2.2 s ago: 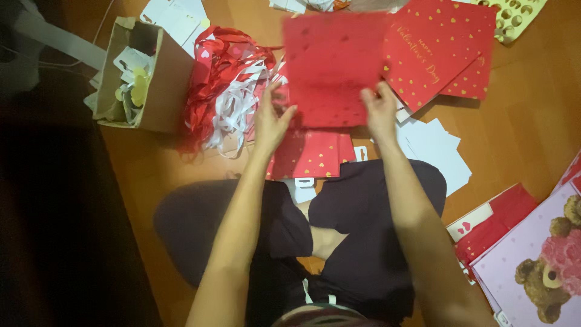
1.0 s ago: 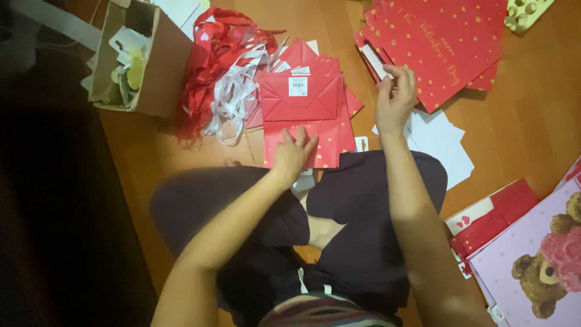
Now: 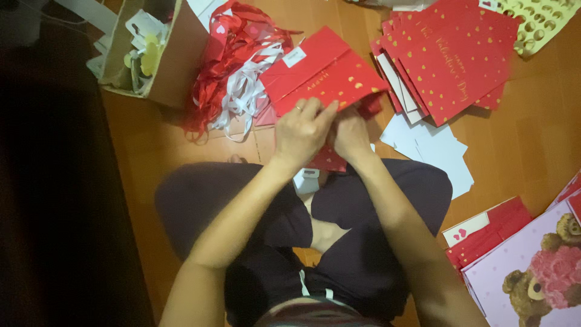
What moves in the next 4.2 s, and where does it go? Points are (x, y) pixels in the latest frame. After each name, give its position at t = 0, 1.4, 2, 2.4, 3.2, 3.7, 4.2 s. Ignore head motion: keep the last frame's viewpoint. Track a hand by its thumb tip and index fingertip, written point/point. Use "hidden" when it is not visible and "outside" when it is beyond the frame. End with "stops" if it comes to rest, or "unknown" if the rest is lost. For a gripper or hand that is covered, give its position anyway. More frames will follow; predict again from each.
red Valentine's gift bag with gold hearts: (322, 80) (571, 88) (431, 119) (296, 136) (271, 133) (273, 121) (282, 128)
white cardboard insert: (428, 150) (429, 144) (543, 126) (343, 126) hidden hidden hidden
left hand: (326, 121)/(334, 106) (335, 128)/(347, 126) (325, 121)/(330, 104) (305, 116)/(311, 84) (298, 137)/(296, 85) (291, 137)/(296, 84) (292, 140)/(301, 89)
right hand: (331, 125)/(329, 112) (438, 172)/(475, 150) (491, 161)/(557, 148) (332, 137)/(376, 97) (329, 107)/(324, 78) (323, 103)/(329, 95) (324, 121)/(326, 107)

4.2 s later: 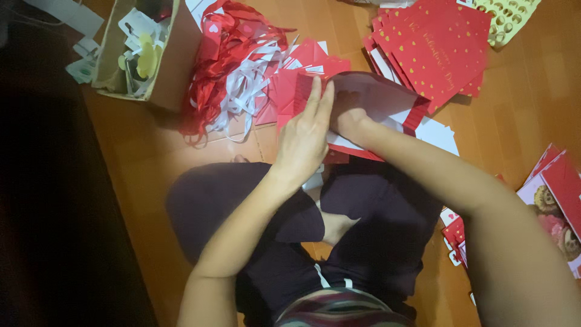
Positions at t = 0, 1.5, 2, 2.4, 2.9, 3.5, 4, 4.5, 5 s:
red Valentine's gift bag with gold hearts: (354, 114) (362, 119) (357, 116) (354, 93) (365, 92) (343, 82) (359, 56) (401, 50) (416, 73)
left hand: (314, 133)/(326, 82) (323, 150)/(340, 100) (321, 142)/(332, 92) (300, 97)/(314, 58) (342, 124)/(316, 51) (327, 115)/(313, 80) (322, 98)/(302, 66) (347, 105)/(345, 74) (352, 112)/(362, 88)
right hand: (329, 115)/(329, 102) (323, 117)/(324, 107) (297, 130)/(295, 117) (416, 115)/(409, 80) (384, 114)/(407, 58) (354, 109)/(360, 89) (372, 88)/(369, 79) (393, 80)/(385, 66) (419, 76)/(398, 62)

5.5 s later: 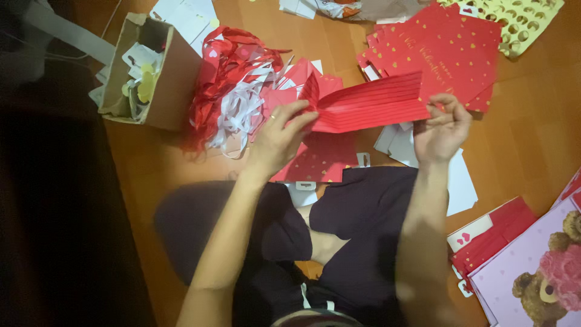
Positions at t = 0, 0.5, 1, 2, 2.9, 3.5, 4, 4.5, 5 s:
red Valentine's gift bag with gold hearts: (368, 104) (359, 148) (353, 144) (323, 113) (330, 101) (319, 102) (393, 69) (419, 135) (389, 104)
left hand: (308, 130)/(312, 114) (298, 139)/(302, 95) (304, 121)/(301, 97) (268, 98)/(270, 97) (286, 116)/(292, 98) (306, 119)/(273, 88) (338, 138)/(317, 112) (335, 149)/(344, 138) (319, 133)/(323, 122)
right hand: (456, 108)/(432, 103) (358, 129)/(344, 131) (336, 122)/(326, 121) (390, 121)/(379, 110) (349, 120)/(360, 91) (340, 124)/(351, 113) (382, 101)/(383, 78) (411, 104)/(385, 89) (380, 104)/(368, 89)

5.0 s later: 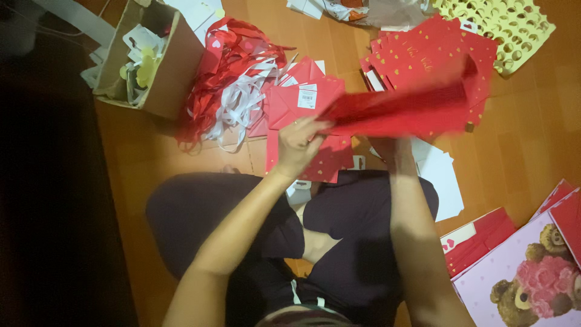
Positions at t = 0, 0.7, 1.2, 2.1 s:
red Valentine's gift bag with gold hearts: (399, 107) (374, 80) (446, 76) (443, 79)
red Valentine's gift bag with gold hearts: (304, 127) (304, 127) (304, 127) (307, 112)
left hand: (323, 131)/(329, 121) (329, 113)/(320, 96) (306, 165)/(323, 132) (317, 129)/(315, 127)
right hand: (385, 107)/(374, 92) (392, 98)/(414, 77) (460, 107)/(487, 104) (336, 135)/(335, 135)

